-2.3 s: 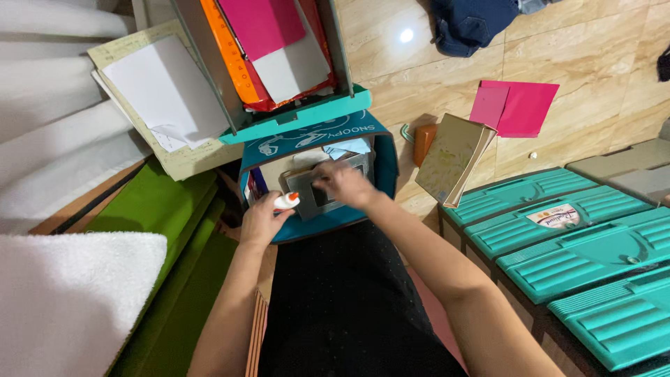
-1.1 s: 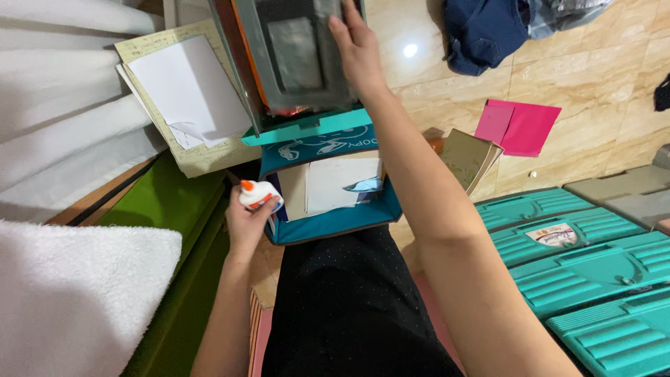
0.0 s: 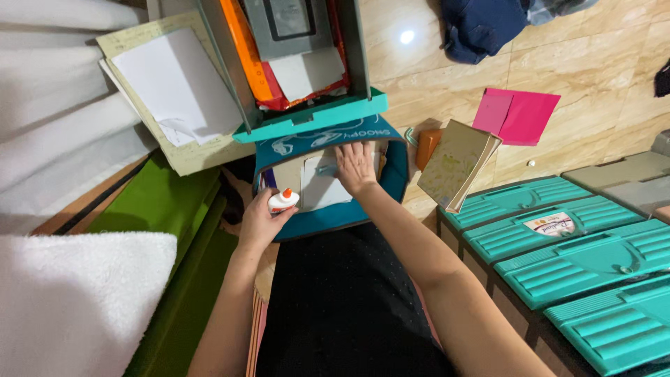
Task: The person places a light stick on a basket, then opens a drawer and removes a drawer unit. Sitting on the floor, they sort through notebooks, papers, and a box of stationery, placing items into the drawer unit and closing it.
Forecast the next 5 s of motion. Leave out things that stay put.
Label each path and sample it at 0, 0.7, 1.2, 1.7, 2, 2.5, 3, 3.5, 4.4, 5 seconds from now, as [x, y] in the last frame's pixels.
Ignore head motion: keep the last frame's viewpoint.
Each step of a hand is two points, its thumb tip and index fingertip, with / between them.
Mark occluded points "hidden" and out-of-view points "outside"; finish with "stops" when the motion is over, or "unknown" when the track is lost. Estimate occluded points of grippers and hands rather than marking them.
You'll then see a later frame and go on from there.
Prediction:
white glue bottle with orange cap: [283, 200] [253, 207] [225, 197] [258, 198] [264, 197] [266, 201] [262, 199] [262, 202] [233, 198] [256, 203]
cardboard and paper bundle with blue note: [325, 180] [323, 198] [320, 58] [249, 80] stops
red book with yellow-and-white packet: hidden [320, 181] [320, 181] [320, 181] [321, 182] [323, 199] [325, 184] [331, 204] hidden [292, 37]
packet of purple balloons: hidden hidden hidden hidden hidden [338, 163] [338, 163] [338, 163] [338, 163] [331, 193]
left hand: [297, 210]/[280, 197] [268, 211]/[250, 200] [243, 197]/[220, 189] [277, 200]/[258, 191] [282, 201]/[263, 191] [283, 203]/[264, 194] [281, 205]/[261, 197] [280, 206]/[260, 198] [252, 198]/[228, 191] [276, 206]/[257, 198]
right hand: [335, 173]/[335, 142] [349, 197]/[338, 189] [386, 73]/[394, 33] [313, 131]/[309, 126] [333, 190]/[329, 152] [333, 205]/[329, 191] [323, 185]/[312, 160] [324, 210]/[309, 199] unknown

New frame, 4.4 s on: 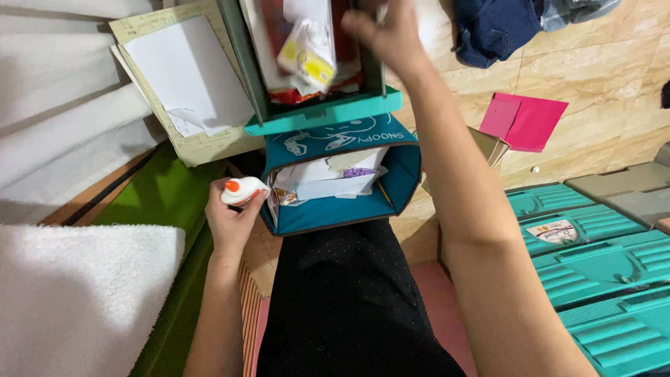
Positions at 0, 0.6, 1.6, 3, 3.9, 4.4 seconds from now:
white glue bottle with orange cap: [244, 192] [266, 197] [243, 220] [237, 180] [272, 206] [269, 205]
packet of purple balloons: [357, 172] [340, 191] [262, 165] [232, 69] stops
left hand: [263, 192]/[239, 184] [286, 201]/[267, 192] [249, 232]/[247, 205] [250, 189]/[235, 151] [287, 218]/[281, 197] [284, 216]/[276, 195]

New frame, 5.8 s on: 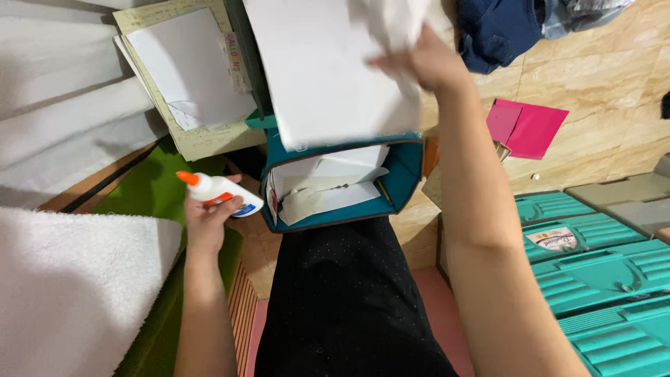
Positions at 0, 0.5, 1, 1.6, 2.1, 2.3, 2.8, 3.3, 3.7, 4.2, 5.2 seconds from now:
white glue bottle with orange cap: [221, 194] [254, 194] [263, 193] [266, 195] [265, 196] [260, 193] [254, 192] [235, 192] [216, 183] [221, 187] [250, 183]
large white paper sheets: [337, 65] [312, 11] [312, 11] [312, 11] [312, 11] [312, 11] [312, 11] [312, 11] [312, 11] hidden hidden
thick stack of white and beige papers: [330, 188] [330, 188] [328, 180] [326, 175] [328, 173] [331, 183] [330, 187] [339, 186] [356, 179] [324, 21] [315, 4]
left hand: [239, 200]/[224, 180] [270, 200]/[257, 183] [279, 200]/[269, 183] [281, 201]/[271, 185] [280, 203]/[268, 186] [277, 199]/[265, 184] [272, 198]/[259, 182] [251, 198]/[238, 181] [229, 188]/[218, 169] [233, 190]/[223, 173] [264, 188]/[252, 170]
right hand: [377, 65]/[387, 28] [327, 185]/[326, 184] [331, 202]/[320, 191] [328, 185]/[318, 167] [331, 183]/[333, 169] [334, 190]/[324, 173] [325, 187]/[325, 176] [343, 184]/[337, 168] [386, 176]/[379, 146] [365, 22]/outside [335, 58]/[304, 50]

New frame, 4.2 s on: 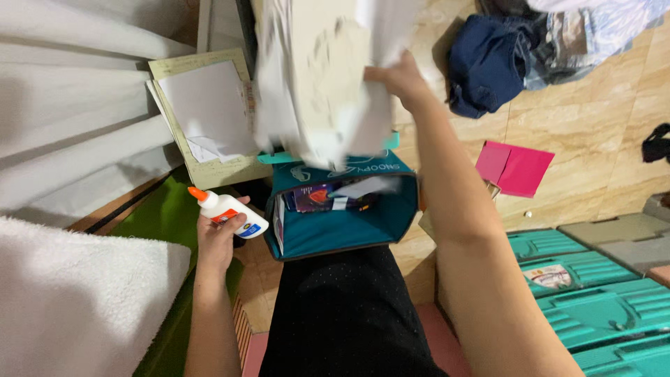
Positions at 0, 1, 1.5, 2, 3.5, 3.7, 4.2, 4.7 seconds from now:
white glue bottle with orange cap: [230, 214] [257, 211] [267, 211] [271, 220] [306, 200] [302, 213] [308, 203] [305, 206]
thick stack of white and beige papers: [330, 75] [324, 62] [326, 68] [326, 81] stops
left hand: [242, 216]/[233, 201] [270, 216]/[260, 199] [281, 215]/[270, 198] [286, 225]/[276, 207] [317, 212]/[298, 187] [305, 219]/[281, 188] [279, 216]/[259, 194] [271, 225]/[264, 215]
right hand: [365, 77]/[377, 44] [338, 103]/[312, 96] [334, 127]/[329, 115] [366, 214]/[361, 205] [312, 225]/[309, 195] [318, 229]/[312, 203] [370, 123]/[369, 114] [402, 197]/[407, 178]

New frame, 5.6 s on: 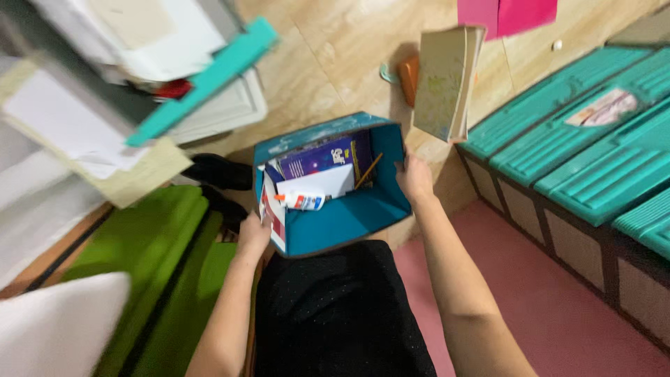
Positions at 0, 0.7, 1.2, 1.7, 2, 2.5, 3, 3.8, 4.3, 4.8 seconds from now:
white glue bottle with orange cap: [305, 201] [323, 139] [326, 134] [326, 134] hidden hidden hidden hidden hidden hidden
thick stack of white and beige papers: [141, 21] [141, 21] [141, 21] [141, 21] outside [175, 56] [172, 64] [168, 56] [182, 57] [245, 128]
teal Snoopy fabric basket: [331, 184] [338, 127] [349, 117] stops
gray plastic drawer with teal front: [141, 47] [141, 47] [141, 47] [141, 47] [95, 0] [172, 66] [187, 88] [188, 83] [172, 73] [241, 149]
left hand: [269, 215]/[263, 208] [305, 161]/[293, 155] [262, 202]/[249, 188] [112, 112]/[74, 91] [102, 92]/[78, 81] [169, 161]/[159, 156] [181, 167]/[171, 155] [182, 165]/[167, 153] [183, 165]/[168, 151] [182, 200]/[179, 183]
right hand: [396, 163]/[404, 145] [394, 132]/[397, 111] [386, 153]/[385, 138] [240, 3]/outside [216, 5]/outside [271, 94]/[284, 91] [236, 87]/[224, 61] [190, 115]/[180, 65] [253, 81]/[257, 54] [317, 157]/[321, 149]

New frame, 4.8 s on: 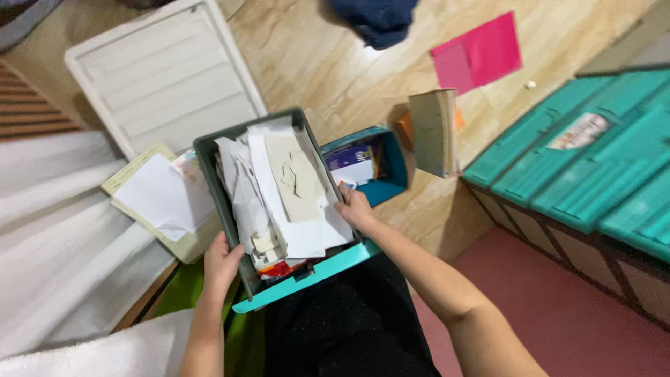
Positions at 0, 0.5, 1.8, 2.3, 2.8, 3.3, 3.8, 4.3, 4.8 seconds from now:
thick stack of white and beige papers: [283, 188] [405, 143] outside outside outside outside outside hidden hidden
gray plastic drawer with teal front: [281, 204] [378, 160] outside outside outside outside outside outside outside
left hand: [242, 245]/[239, 233] [329, 206]/[323, 186] outside outside outside outside outside unknown
right hand: [336, 204]/[338, 197] [461, 203]/[461, 190] outside outside outside outside outside outside unknown

